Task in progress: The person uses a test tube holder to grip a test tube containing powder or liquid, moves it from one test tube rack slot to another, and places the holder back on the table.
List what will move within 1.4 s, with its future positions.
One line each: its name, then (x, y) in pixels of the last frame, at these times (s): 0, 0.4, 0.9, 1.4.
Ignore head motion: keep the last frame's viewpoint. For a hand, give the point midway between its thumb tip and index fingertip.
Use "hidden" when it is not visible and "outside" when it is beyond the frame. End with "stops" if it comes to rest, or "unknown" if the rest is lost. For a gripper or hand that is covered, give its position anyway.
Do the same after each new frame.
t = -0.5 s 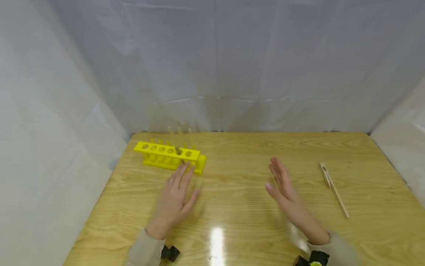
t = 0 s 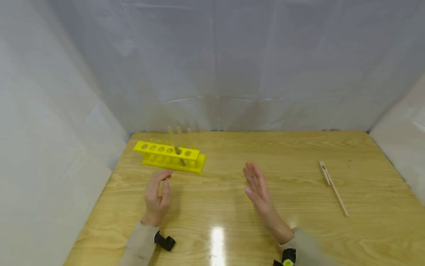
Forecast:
left hand: (165, 175) (148, 167) (134, 155) (139, 149)
right hand: (243, 174) (232, 174) (224, 170) (214, 173)

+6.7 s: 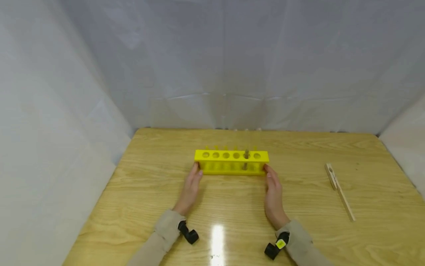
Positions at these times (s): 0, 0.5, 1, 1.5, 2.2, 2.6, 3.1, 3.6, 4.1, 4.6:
yellow test tube rack: (232, 161) (240, 162) (247, 163) stops
glass test tube with brown powder: (247, 151) (256, 152) (264, 152) stops
left hand: (195, 164) (202, 166) (208, 168) (209, 168) (209, 165) (210, 166) (206, 165) (205, 152) (214, 152) (217, 155)
right hand: (260, 167) (269, 166) (275, 167) (277, 168) (276, 168) (276, 168) (277, 175) (306, 171) (324, 173) (322, 179)

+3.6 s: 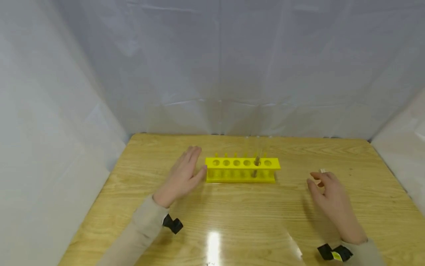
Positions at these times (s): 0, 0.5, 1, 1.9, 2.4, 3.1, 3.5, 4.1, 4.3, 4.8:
wooden test tube holder: (333, 195) (333, 195) (333, 195) (334, 196) (333, 194) (332, 193) (333, 185) (327, 174) (324, 172) (310, 163)
left hand: (199, 157) (208, 157) (211, 160) (206, 160) stops
right hand: (300, 176) (319, 178) (316, 184) (321, 189) (321, 189) (318, 187) (318, 179) (309, 167) (305, 166) (292, 158)

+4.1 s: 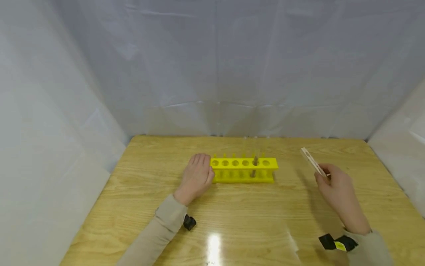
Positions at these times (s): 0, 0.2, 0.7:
wooden test tube holder: (323, 174) (320, 171) (307, 163)
right hand: (306, 167) (302, 165) (290, 158)

